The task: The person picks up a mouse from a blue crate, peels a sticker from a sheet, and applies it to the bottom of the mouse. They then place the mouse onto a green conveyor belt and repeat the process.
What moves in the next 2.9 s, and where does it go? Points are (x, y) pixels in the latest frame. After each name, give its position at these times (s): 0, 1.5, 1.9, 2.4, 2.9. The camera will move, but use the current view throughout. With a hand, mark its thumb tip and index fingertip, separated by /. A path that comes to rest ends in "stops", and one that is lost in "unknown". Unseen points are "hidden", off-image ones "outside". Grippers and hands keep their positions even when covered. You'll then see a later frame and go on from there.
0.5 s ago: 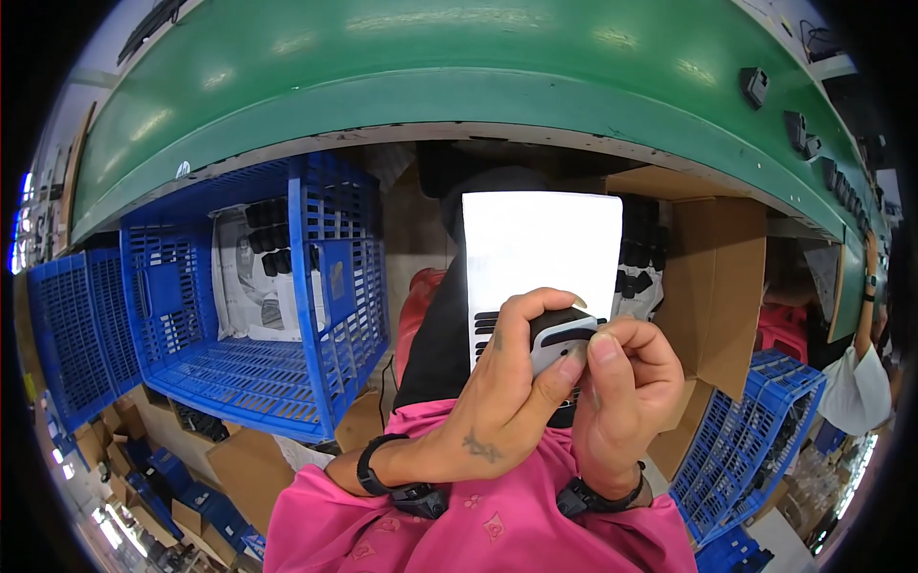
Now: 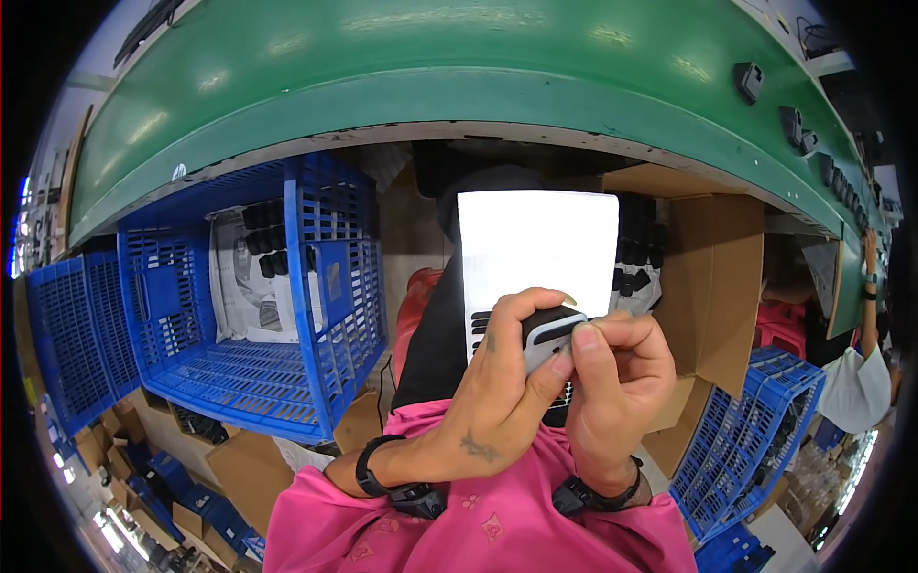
black computer mouse with gray underside: (551, 338) (453, 303) (454, 301) (456, 300) (461, 317)
black oblong sticker: (555, 334) (443, 334) (448, 332) (456, 333) hidden
black oblong sticker: hidden (488, 317) (488, 317) (491, 323) (516, 313)
left hand: (567, 358)/(552, 299) (429, 291)/(457, 273) (430, 293)/(454, 269) (445, 297)/(453, 270) (457, 328)/(446, 269)
right hand: (594, 329)/(596, 332) (509, 336)/(512, 312) (504, 332)/(513, 321) (507, 333)/(512, 330) (551, 316)/(549, 318)

